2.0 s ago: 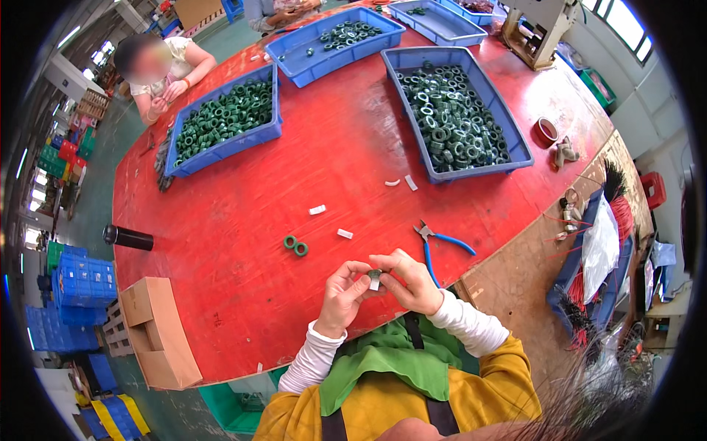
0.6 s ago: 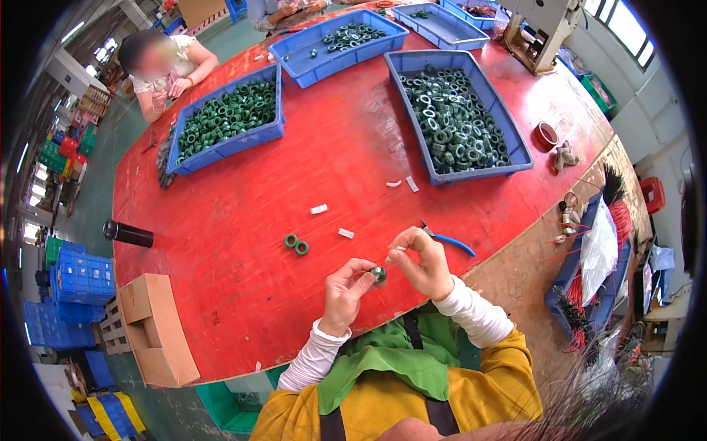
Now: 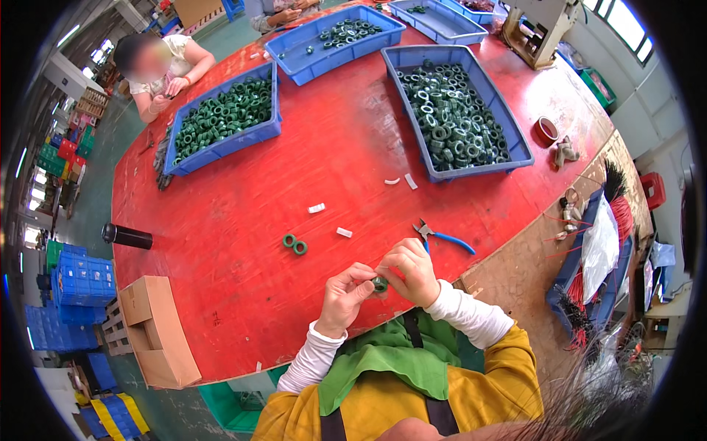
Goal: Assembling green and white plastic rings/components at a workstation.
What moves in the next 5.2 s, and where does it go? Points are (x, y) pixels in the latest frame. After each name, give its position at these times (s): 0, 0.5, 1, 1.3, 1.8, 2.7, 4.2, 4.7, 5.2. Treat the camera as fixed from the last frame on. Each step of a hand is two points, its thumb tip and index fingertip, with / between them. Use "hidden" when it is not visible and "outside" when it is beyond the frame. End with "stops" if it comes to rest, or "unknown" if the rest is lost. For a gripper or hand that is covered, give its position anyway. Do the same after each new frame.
green ring: (380, 283) (376, 278) (374, 274) (372, 269) (372, 264) (377, 282) hidden (372, 264) (377, 270)
small white plastic piece: (382, 271) (375, 273) (378, 271) (380, 269) (375, 280) (384, 263) (373, 281) (378, 288) (389, 260)
left hand: (372, 284)/(376, 277) (367, 277)/(371, 271) (365, 271)/(367, 265) (362, 268)/(365, 262) (362, 266)/(363, 260) (369, 280)/(374, 272) (365, 269)/(371, 263) (360, 265)/(363, 258) (369, 269)/(372, 263)
right hand: (383, 270)/(387, 266) (386, 278)/(379, 268) (381, 280)/(385, 267) (386, 275)/(392, 271) (386, 279)/(394, 278) (380, 274)/(385, 263) (384, 280)/(380, 271) (385, 288)/(384, 286) (392, 259)/(396, 256)

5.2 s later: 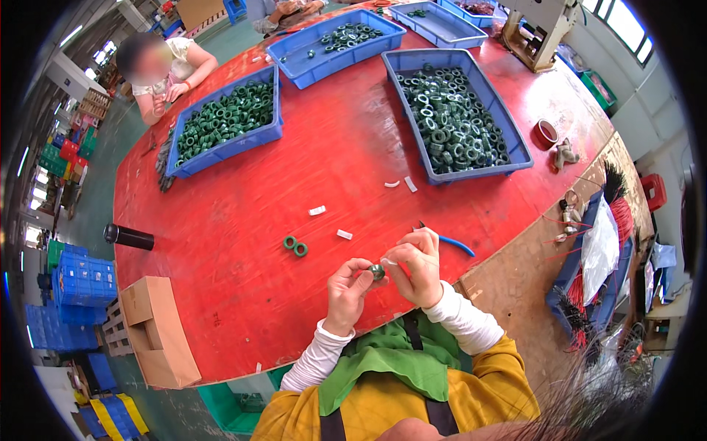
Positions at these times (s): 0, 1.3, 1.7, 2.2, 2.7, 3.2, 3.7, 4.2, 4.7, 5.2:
small white plastic piece: (388, 261) (395, 264) (383, 270) (373, 277) (371, 277) (368, 278) (383, 261) (381, 268) (372, 283) (375, 282)
left hand: (368, 271)/(372, 265) (367, 276)/(371, 270) (370, 284)/(376, 278) (368, 281)/(371, 275) (361, 273)/(365, 269) (355, 267)/(357, 262) (359, 274)/(362, 267) (364, 282)/(369, 274) (362, 276)/(366, 268) (371, 276)/(378, 263)
right hand: (391, 261)/(395, 258) (391, 270)/(398, 263) (385, 271)/(390, 267) (383, 276)/(377, 273) (383, 277)/(385, 259) (376, 286)/(381, 282) (386, 264)/(393, 261) (382, 270)/(383, 266) (383, 282)/(376, 268) (385, 273)/(389, 257)

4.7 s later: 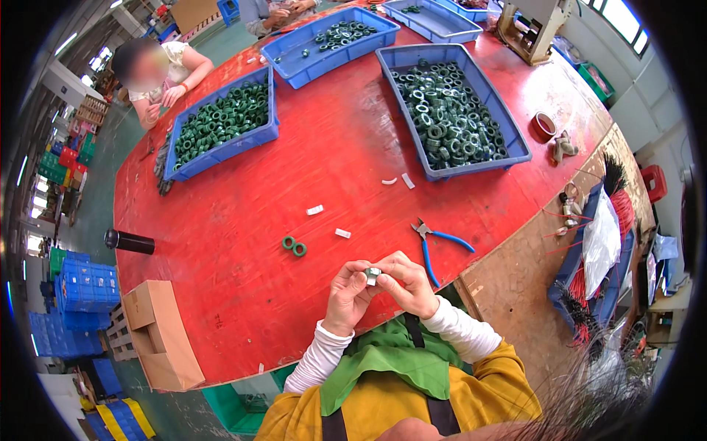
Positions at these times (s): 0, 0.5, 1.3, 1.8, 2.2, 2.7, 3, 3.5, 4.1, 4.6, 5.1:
small white plastic piece: (371, 281) (375, 280) (380, 275) (383, 271) (386, 263) (390, 265) (380, 275) (376, 285) (374, 280) (387, 266) (387, 263)
left hand: (361, 274)/(364, 266) (370, 274)/(377, 261) (369, 271)/(374, 262) (368, 268)/(371, 261) (373, 273)/(374, 266) (379, 284)/(380, 276) (378, 283)/(378, 275) (369, 275)/(371, 266) (364, 273)/(366, 264) (367, 276)/(369, 267) (368, 280)/(372, 272)
right hand: (382, 280)/(375, 266) (384, 272)/(388, 255) (386, 287)/(385, 280) (391, 273)/(396, 271) (391, 264)/(397, 261) (389, 271)/(393, 264) (387, 274)/(385, 269) (388, 275)/(388, 265) (381, 287)/(385, 282) (390, 270)/(398, 266) (387, 270)/(393, 262)

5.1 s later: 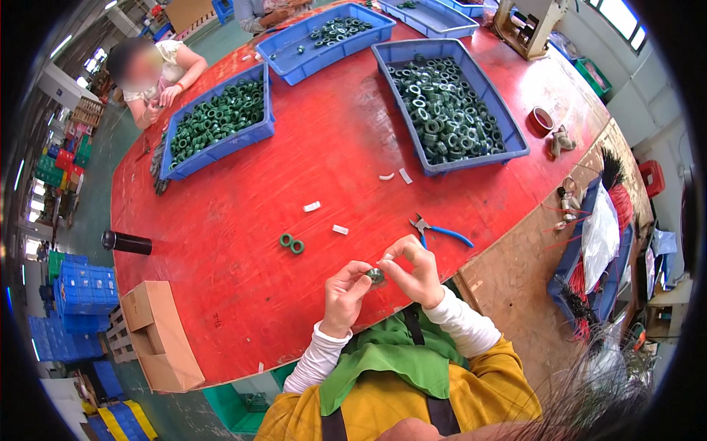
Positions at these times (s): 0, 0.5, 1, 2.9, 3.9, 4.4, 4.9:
green ring: (376, 276) (377, 280) (373, 271) (362, 279) (342, 286) (347, 288) (353, 290)
small white plastic piece: (386, 259) (378, 268) (372, 283) (391, 201) (355, 185) stops
left hand: (367, 276)/(371, 268) (368, 280)/(373, 271) (365, 273)/(368, 265) (355, 279)/(355, 276) (334, 290)/(334, 284) (339, 292)/(339, 286) (343, 293)/(344, 286)
right hand: (386, 266)/(392, 258) (385, 267)/(381, 263) (382, 276)/(379, 273) (398, 200)/(397, 194) unknown

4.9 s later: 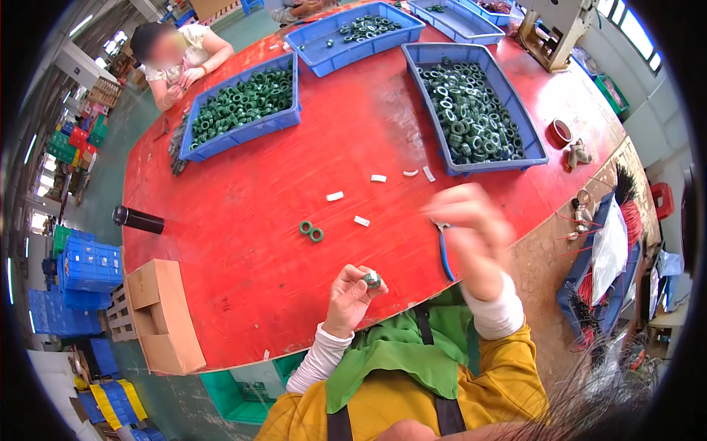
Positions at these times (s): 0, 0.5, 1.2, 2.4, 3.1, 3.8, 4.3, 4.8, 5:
green ring: (372, 280) (376, 280) (375, 269) (377, 274) (387, 268) (383, 256) hidden hidden hidden
left hand: (362, 283)/(364, 276) (367, 282)/(369, 273) (367, 273)/(366, 266) (368, 275)/(373, 268) (394, 276)/(392, 256) (362, 254)/(385, 268) (357, 260)/(375, 266) stops
right hand: (449, 234)/(436, 221) (387, 274)/(377, 268) (386, 285)/(389, 280) (399, 268)/(402, 265) (396, 263)/(388, 268) (390, 266)/(389, 256) (489, 147)/(479, 142) (473, 154)/(470, 154) (479, 155)/(478, 153)

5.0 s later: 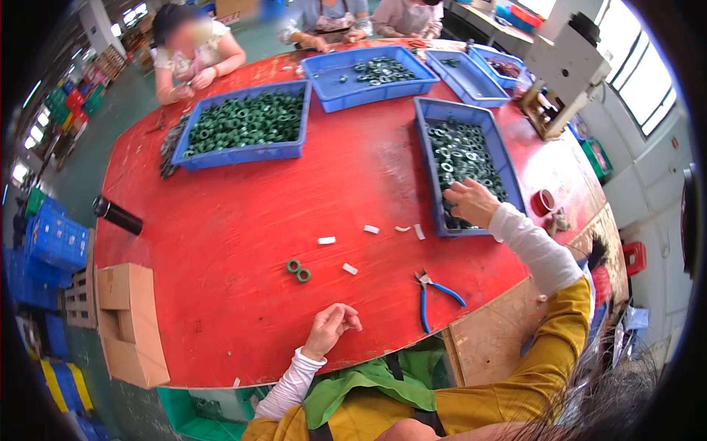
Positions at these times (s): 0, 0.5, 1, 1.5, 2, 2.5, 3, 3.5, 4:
small white plastic piece: (350, 269) (350, 269) (350, 269) (348, 280) (346, 290) (358, 291) (356, 298) stops
left hand: (338, 307)/(355, 313) (340, 308)/(356, 314) (329, 287)/(324, 284) (351, 271)/(350, 263) (348, 293)/(347, 282) (346, 297)/(345, 285) (347, 299)/(351, 292) stops
right hand: (463, 217)/(463, 215) (455, 219)/(463, 211) (454, 239)/(454, 232) (396, 271)/(399, 268) (361, 286)/(351, 294) (365, 298)/(365, 288) (365, 302)/(370, 297) (364, 304)/(363, 294) (362, 307)/(356, 304)

